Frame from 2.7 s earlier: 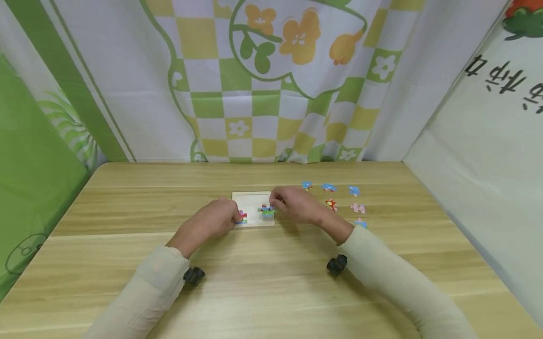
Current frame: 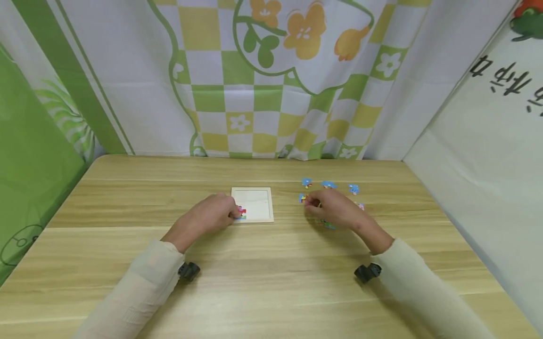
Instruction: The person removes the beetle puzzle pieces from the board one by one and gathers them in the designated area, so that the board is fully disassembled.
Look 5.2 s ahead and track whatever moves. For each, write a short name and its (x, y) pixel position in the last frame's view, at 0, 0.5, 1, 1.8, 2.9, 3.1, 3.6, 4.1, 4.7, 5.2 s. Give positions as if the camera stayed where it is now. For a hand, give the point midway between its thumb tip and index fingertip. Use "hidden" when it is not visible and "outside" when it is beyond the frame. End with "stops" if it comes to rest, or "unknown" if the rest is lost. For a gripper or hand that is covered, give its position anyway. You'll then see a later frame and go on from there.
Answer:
pink, red and blue corner puzzle piece: (241, 213) (241, 213) (241, 213) (238, 214) (239, 213) (245, 211) (274, 210) (297, 213) (303, 215) (303, 215)
right hand: (309, 209) (261, 208) (251, 211) (250, 215) (250, 208) (256, 206) (285, 204) (307, 208) (312, 211) (312, 209)

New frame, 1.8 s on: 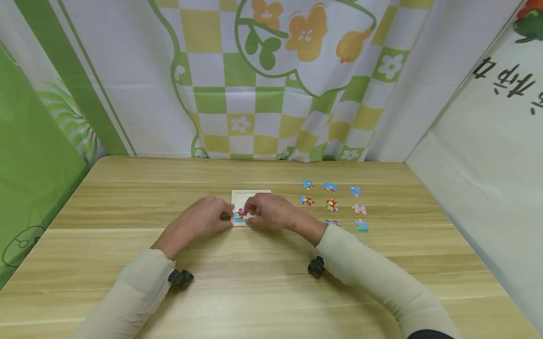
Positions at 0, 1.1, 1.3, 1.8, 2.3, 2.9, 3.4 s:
pink, red and blue corner puzzle piece: (239, 216) (240, 215) (246, 213) (275, 212) (298, 215) (304, 217) (304, 217)
right hand: (251, 217) (251, 210) (257, 208) (286, 206) (309, 210) (313, 213) (314, 211)

